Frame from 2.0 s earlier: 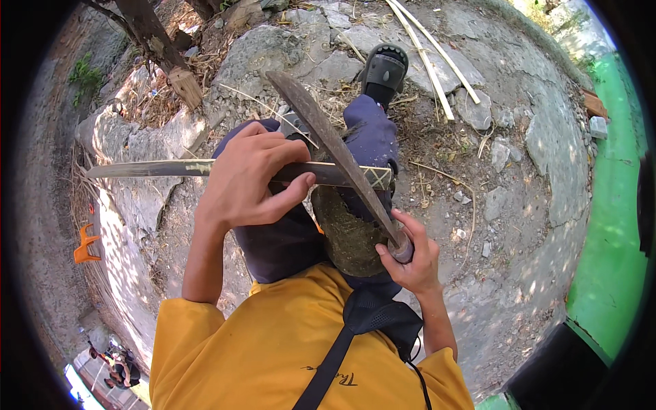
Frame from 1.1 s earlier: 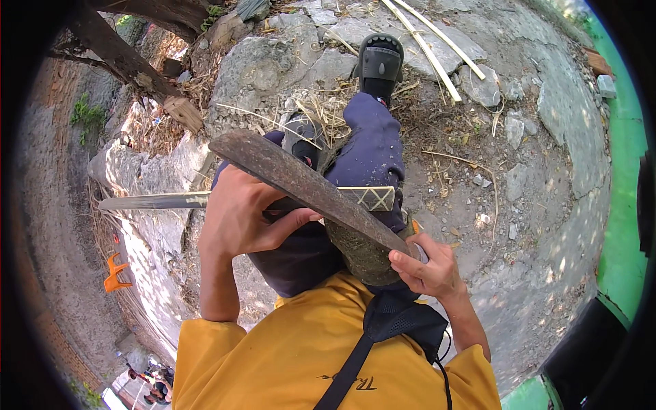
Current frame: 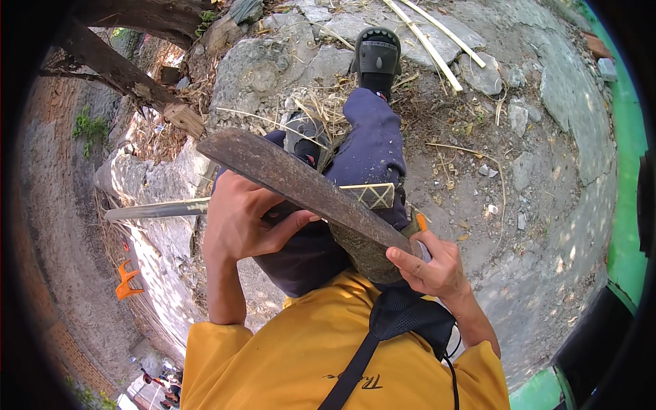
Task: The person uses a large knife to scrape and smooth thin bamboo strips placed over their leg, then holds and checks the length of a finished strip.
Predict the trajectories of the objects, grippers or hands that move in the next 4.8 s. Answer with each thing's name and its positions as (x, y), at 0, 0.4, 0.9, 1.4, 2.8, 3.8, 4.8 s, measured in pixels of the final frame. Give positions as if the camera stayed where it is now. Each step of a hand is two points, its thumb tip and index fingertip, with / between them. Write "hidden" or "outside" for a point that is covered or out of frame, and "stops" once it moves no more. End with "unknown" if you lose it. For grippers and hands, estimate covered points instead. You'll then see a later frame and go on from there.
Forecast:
large rusty machete: (313, 192) (309, 186) (304, 181) (295, 174) (356, 152) (341, 148) (362, 153)
dark bamboo strip with carved crosshatch: (248, 203) (248, 203) (247, 203) (247, 202) (240, 202) (231, 204) (239, 201)
left hand: (311, 214)/(312, 184) (310, 214)/(306, 186) (308, 209)/(310, 178) (313, 207)/(306, 183) (314, 205)/(304, 179) (329, 213)/(306, 191) (331, 211)/(306, 188)
right hand: (400, 257)/(379, 249) (400, 257)/(375, 243) (396, 243)/(362, 237) (393, 238)/(358, 225) (406, 249)/(405, 204) (398, 249)/(390, 188) (414, 264)/(414, 213)

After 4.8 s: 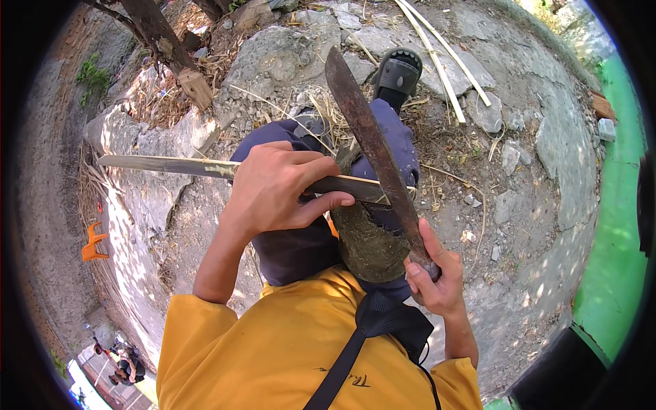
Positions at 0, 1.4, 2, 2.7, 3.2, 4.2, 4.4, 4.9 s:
large rusty machete: (378, 156) (328, 198) (328, 197) (326, 197) (329, 188) (334, 186) (334, 190) (329, 193)
dark bamboo strip with carved crosshatch: (256, 173) (280, 213) (290, 206) stops
left hand: (345, 200)/(325, 175) (329, 217)/(337, 189) (341, 237)/(334, 194) (341, 225)/(337, 186) (335, 210)/(335, 191) (345, 209)/(337, 190) (344, 218)/(337, 196) (345, 222)/(332, 197)
right hand: (407, 265)/(416, 217) (402, 252)/(400, 227) (404, 258)/(403, 220) (412, 249)/(405, 218) (407, 244)/(399, 215) (413, 246)/(406, 216) (412, 249)/(405, 221) (407, 246)/(404, 221)

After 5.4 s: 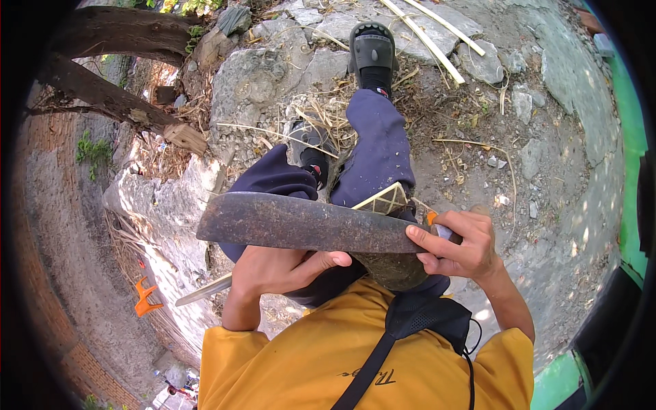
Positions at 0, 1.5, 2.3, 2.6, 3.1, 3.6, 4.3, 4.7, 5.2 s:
large rusty machete: (326, 228) (314, 219) (440, 131) (391, 152) (359, 185) (344, 224) (347, 236) stops
dark bamboo strip with carved crosshatch: (291, 246) (285, 247) (283, 249) (289, 248) (327, 256) (319, 266) (326, 272) stops
left hand: (349, 262)/(335, 217) (345, 251)/(333, 218) (374, 192)/(325, 220) (379, 185)/(333, 209) (358, 216)/(360, 205) (349, 228)/(358, 219) (372, 265)/(365, 220) (371, 265)/(358, 217) (369, 258)/(366, 225)
right hand: (420, 247)/(407, 231) (414, 243)/(399, 225) (469, 242)/(452, 203) (442, 246)/(434, 211) (425, 241)/(427, 206) (427, 241)/(423, 213) (424, 234)/(398, 164) (423, 236)/(397, 167) (422, 234)/(392, 166)

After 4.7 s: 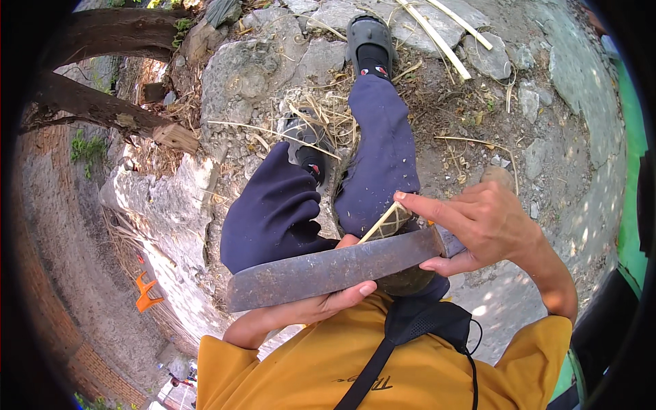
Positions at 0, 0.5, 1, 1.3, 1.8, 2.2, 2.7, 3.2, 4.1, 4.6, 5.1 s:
large rusty machete: (351, 265) (347, 264) (340, 259) (335, 255) (339, 259) (335, 260) (325, 266) (324, 245) (426, 200) (407, 195) (405, 197)
dark bamboo strip with carved crosshatch: (326, 294) (325, 294) (321, 291) (320, 291) (318, 290) (318, 290) (320, 288) (315, 289) (249, 232) stops
left hand: (368, 287)/(356, 234) (366, 279)/(364, 244) (363, 279)/(352, 239) (364, 272)/(360, 242) (366, 279)/(356, 238) (363, 277)/(357, 241) (368, 279)/(363, 240) (365, 269)/(365, 242) (358, 252)/(313, 255) (366, 250)/(325, 244) (367, 251)/(326, 243)
right hand: (423, 260)/(399, 191) (421, 259)/(393, 188) (413, 258)/(388, 187) (416, 255)/(394, 185) (421, 256)/(388, 184) (407, 253)/(383, 187) (407, 268)/(399, 203) (412, 273)/(409, 227) (441, 291)/(445, 252) (438, 280)/(441, 238) (435, 279)/(444, 241)

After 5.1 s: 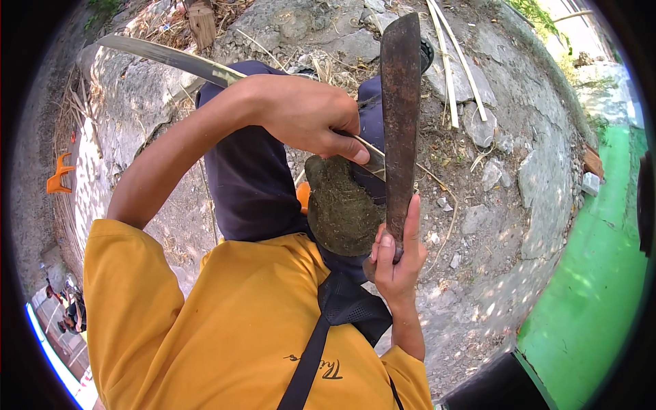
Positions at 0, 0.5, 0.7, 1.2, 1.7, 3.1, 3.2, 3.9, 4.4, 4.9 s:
large rusty machete: (401, 146) (403, 141) (405, 139) (388, 131) (437, 159) (408, 152) (408, 152) (408, 151) (411, 149) (411, 140)
dark bamboo strip with carved crosshatch: (266, 94) (266, 94) (265, 94) (263, 96) (268, 99) (268, 96) (267, 96) (266, 98) (260, 98) (260, 117)
left hand: (367, 157)/(322, 144) (363, 156)/(327, 142) (363, 155)/(325, 142) (362, 159)/(322, 144) (380, 187)/(319, 142) (361, 165)/(328, 134) (362, 164)/(328, 133) (359, 165)/(322, 134) (355, 167)/(320, 136) (360, 170)/(316, 144)
right hand: (389, 233)/(417, 193) (389, 225)/(418, 179) (387, 220)/(419, 174) (383, 214)/(407, 163) (408, 229)/(441, 189) (392, 241)/(422, 199) (390, 243)/(418, 202) (394, 240)/(421, 196) (398, 225)/(421, 180) (386, 229)/(417, 197)

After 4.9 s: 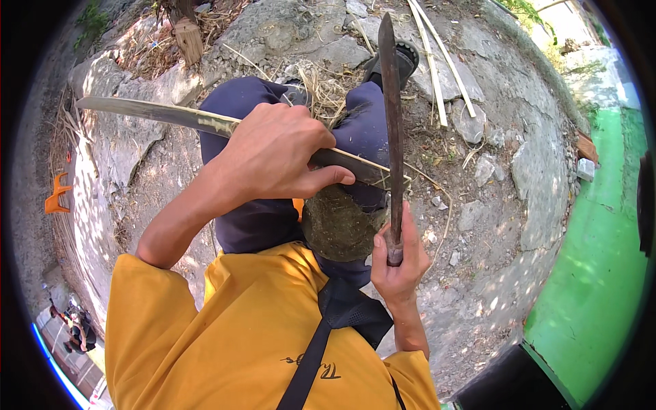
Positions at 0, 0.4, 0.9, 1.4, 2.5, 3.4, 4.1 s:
large rusty machete: (396, 143) (363, 152) (360, 158) (359, 158) (369, 138) (394, 158) (391, 145)
left hand: (347, 177)/(304, 154) (339, 179)/(310, 157) (333, 178)/(322, 155) (333, 178)/(322, 154) (337, 175)/(314, 152) (349, 176)/(339, 149) (344, 172)/(337, 149)
right hand: (378, 232)/(406, 199) (373, 239)/(383, 212) (380, 242)/(384, 216) (378, 242)/(384, 211) (387, 230)/(394, 187) (404, 237)/(396, 203) (405, 224)/(392, 195)

